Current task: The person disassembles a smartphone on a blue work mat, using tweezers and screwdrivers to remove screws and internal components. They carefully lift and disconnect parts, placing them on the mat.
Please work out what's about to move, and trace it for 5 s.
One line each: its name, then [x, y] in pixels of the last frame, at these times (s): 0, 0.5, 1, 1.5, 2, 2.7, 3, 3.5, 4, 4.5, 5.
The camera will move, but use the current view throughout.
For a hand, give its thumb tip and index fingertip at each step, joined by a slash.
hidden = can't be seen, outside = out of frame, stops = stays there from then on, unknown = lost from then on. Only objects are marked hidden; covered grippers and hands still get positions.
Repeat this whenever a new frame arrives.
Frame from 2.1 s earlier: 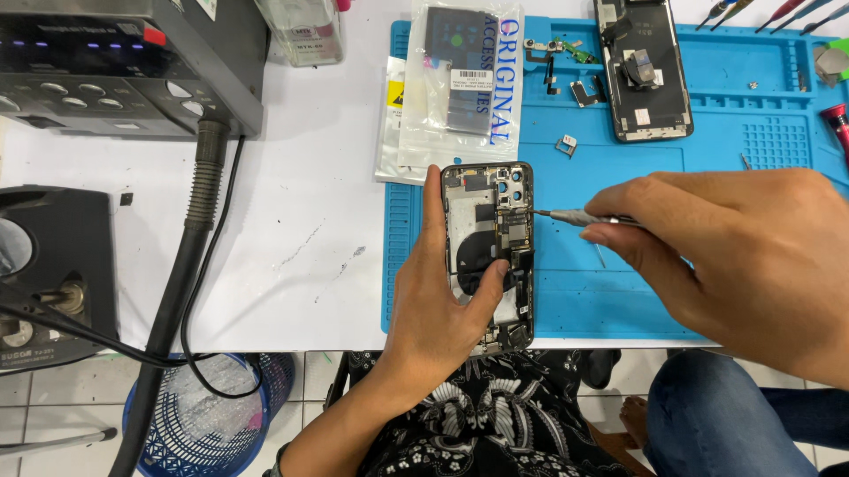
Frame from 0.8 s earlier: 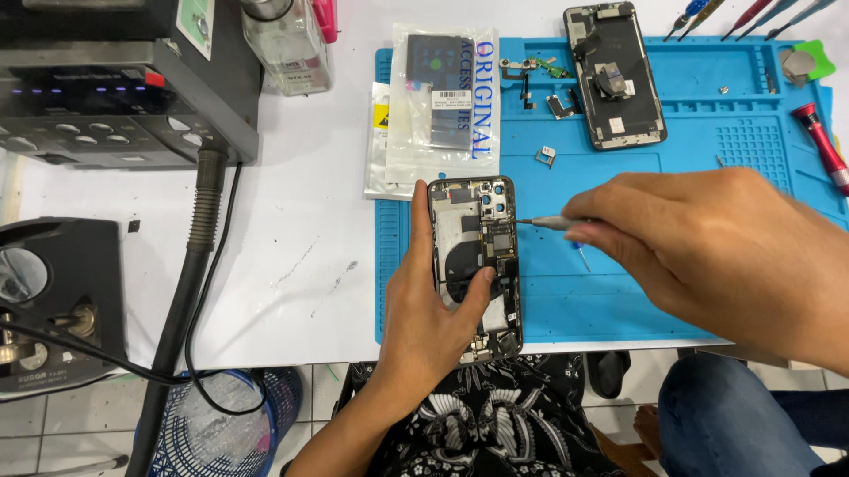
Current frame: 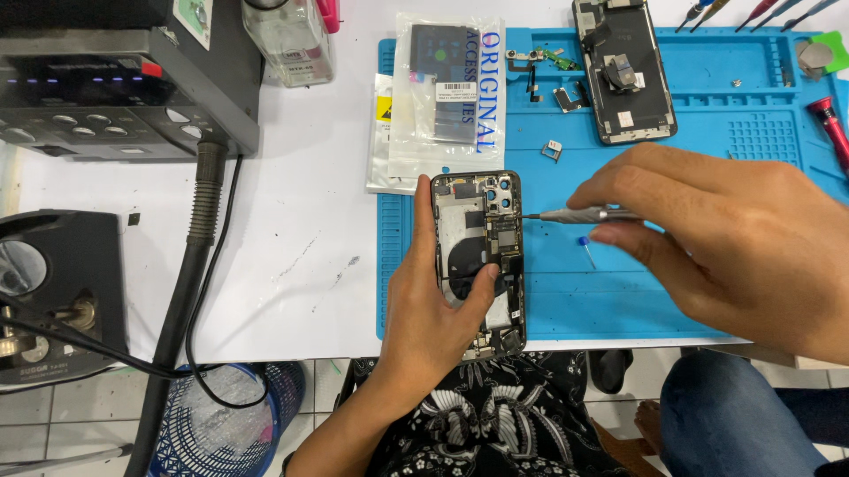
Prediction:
silver screwdriver with blue cap: [597, 215] [590, 220] [596, 225] [644, 154] [616, 132] [612, 164] [616, 164] [721, 151] [658, 282] [633, 316] [609, 301]
left hand: [490, 266]/[416, 176] [491, 267]/[418, 175] [493, 269]/[421, 175] [493, 272]/[419, 177] [489, 269]/[418, 180] [491, 271]/[418, 180] [490, 271]/[419, 180] [491, 273]/[419, 187] [482, 262]/[423, 188] [510, 267]/[417, 178] [478, 275]/[412, 181]
right hand: [608, 244]/[573, 204] [613, 239]/[583, 214] [610, 248]/[591, 215] [644, 165]/[629, 143] [619, 129]/[615, 123] [637, 172]/[542, 126] [625, 187]/[543, 125] [729, 180]/[740, 142] [712, 335]/[684, 285] [680, 350]/[645, 312] [644, 351]/[612, 306]

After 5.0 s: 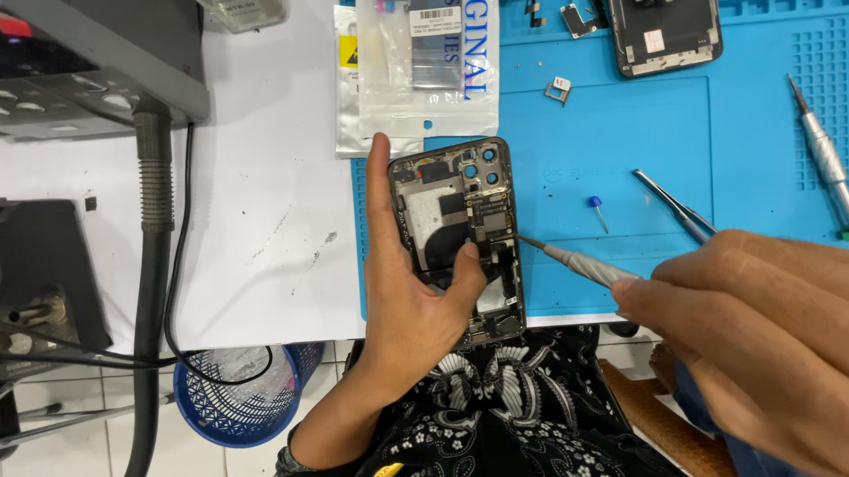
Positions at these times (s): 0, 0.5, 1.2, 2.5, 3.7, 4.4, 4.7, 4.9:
silver screwdriver with blue cap: [618, 278] [581, 278] [549, 276] [542, 264] [556, 270] [684, 210] [645, 86] [617, 91]
right hand: [658, 337]/[621, 285] [638, 336]/[599, 289] [608, 349]/[575, 293] [600, 341]/[558, 262] [651, 331]/[568, 274] [739, 267]/[704, 215] [666, 90]/[657, 61] [639, 91]/[628, 72]

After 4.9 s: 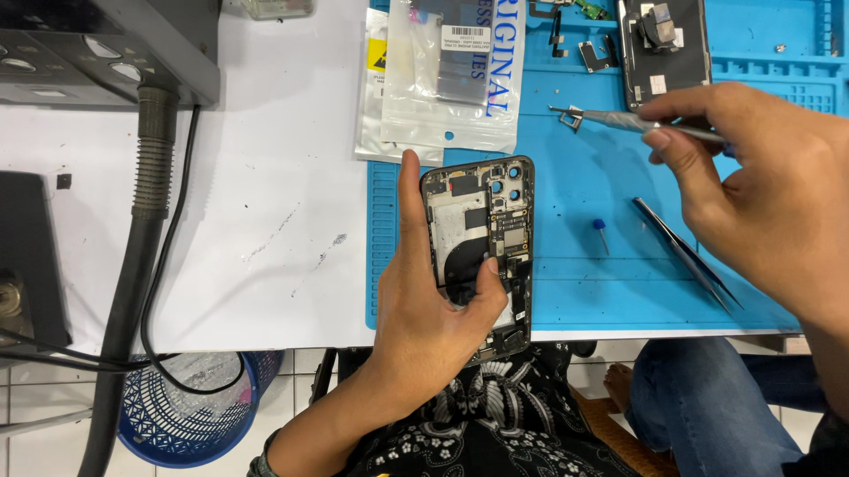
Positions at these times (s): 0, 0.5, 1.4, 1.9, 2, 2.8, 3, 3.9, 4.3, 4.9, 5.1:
opened smartphone chassis: [479, 257] [478, 260] [483, 258] [485, 257] [486, 256] [517, 273] [526, 279] stops
silver screwdriver with blue cap: [646, 125] [618, 159] [653, 204] [699, 203] [697, 205] [714, 219] stops
left hand: [489, 265]/[404, 154] [489, 263]/[407, 152] [472, 251]/[409, 155] [475, 255]/[411, 151] [480, 261]/[413, 151] [518, 266]/[457, 151] [523, 274]/[482, 165] [518, 273]/[486, 168] [518, 274]/[487, 168] [515, 276]/[485, 170] [514, 277]/[481, 167]
right hand: [658, 127]/[648, 109] [622, 193]/[575, 101] [664, 237]/[607, 117] [705, 239]/[691, 180] [697, 242]/[688, 179] [601, 249]/[597, 240] [579, 247]/[583, 241] [555, 247]/[570, 246] [567, 251]/[569, 240] [571, 243]/[566, 238] [578, 234]/[570, 240]

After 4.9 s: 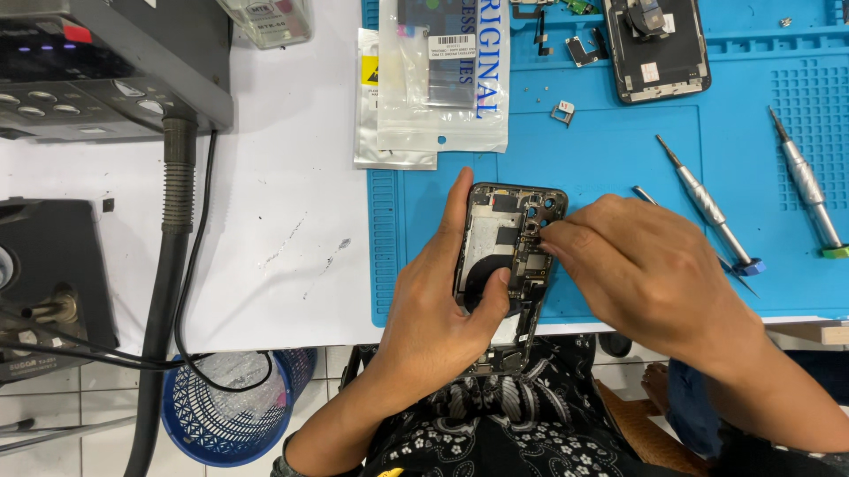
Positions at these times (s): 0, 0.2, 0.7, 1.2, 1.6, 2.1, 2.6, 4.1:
opened smartphone chassis: [505, 276] [507, 276] [504, 275] [494, 264] [494, 266] [493, 260] [525, 272] [499, 278]
dark metal tweezers: [650, 200] [650, 200] [650, 200] [714, 245] [680, 228] [761, 269] [669, 264] hidden
left hand: [501, 273]/[465, 173] [500, 274]/[461, 171] [503, 268]/[458, 168] [487, 257]/[432, 166] [485, 255]/[439, 169] [481, 234]/[441, 163] [484, 252]/[431, 229] [465, 277]/[420, 234]
right hand: [555, 238]/[550, 233] [560, 229]/[552, 236] [561, 233]/[561, 239] [725, 260]/[720, 237] [707, 267]/[682, 233] [728, 301]/[749, 247] [638, 290]/[619, 222] [604, 315]/[569, 244]

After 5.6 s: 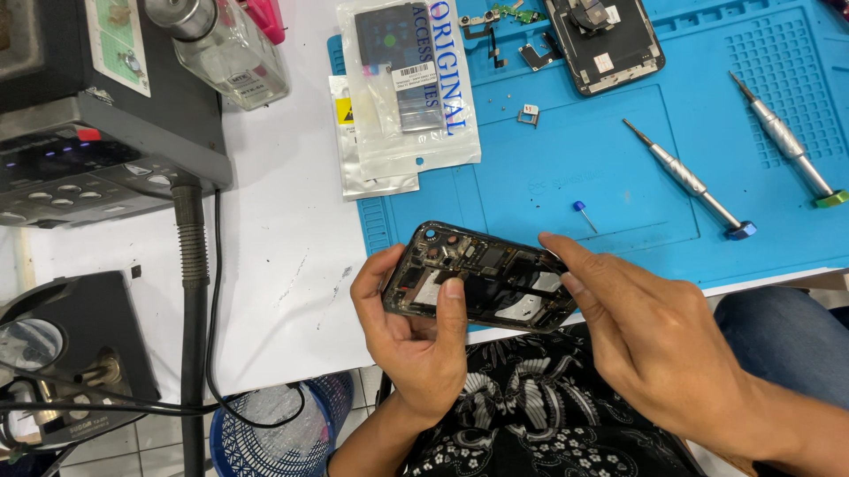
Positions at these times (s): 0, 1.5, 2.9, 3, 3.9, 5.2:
opened smartphone chassis: [483, 278] [536, 251] [522, 256] [521, 255] [514, 254] [513, 256]
dark metal tweezers: hidden [734, 337] [692, 316] [694, 317] [680, 328] [675, 328]
left hand: [451, 285]/[398, 253] [503, 220]/[497, 197] [486, 237]/[473, 221] [488, 238]/[471, 221] [484, 239]/[470, 220] [476, 246]/[455, 220]
right hand: [577, 293]/[550, 239] [664, 288]/[643, 276] [634, 287]/[638, 275] [636, 287]/[637, 275] [615, 286]/[621, 273] [609, 297]/[608, 268]

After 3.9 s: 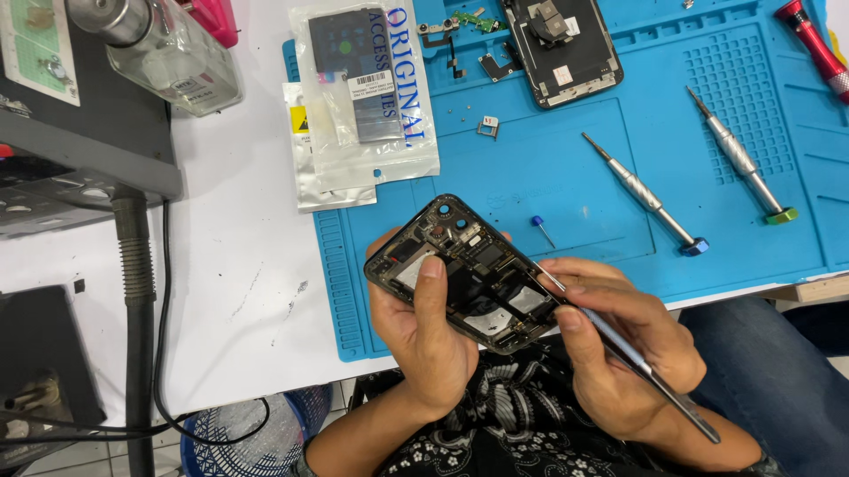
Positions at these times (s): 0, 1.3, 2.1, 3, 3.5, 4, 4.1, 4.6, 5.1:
opened smartphone chassis: [467, 276] [466, 277] [468, 276] [521, 270] [550, 291] [540, 287] [537, 284] [522, 279] [494, 248]
dark metal tweezers: [629, 354] [624, 354] [616, 357] [747, 299] [781, 292] [797, 292] [798, 292] [790, 292] [736, 301]
left hand: [435, 261]/[423, 239] [427, 268]/[409, 238] [432, 263]/[415, 233] [495, 235]/[468, 173] [574, 266]/[507, 195] [547, 252]/[493, 193] [544, 248]/[489, 189] [525, 240]/[480, 185] [456, 222]/[422, 175]
right hand: [568, 309]/[573, 295] [561, 320]/[560, 290] [555, 310]/[559, 283] [703, 276]/[670, 257] [726, 283]/[671, 296] [740, 279]/[683, 295] [742, 277]/[687, 294] [819, 286]/[704, 280] [714, 286]/[660, 267]

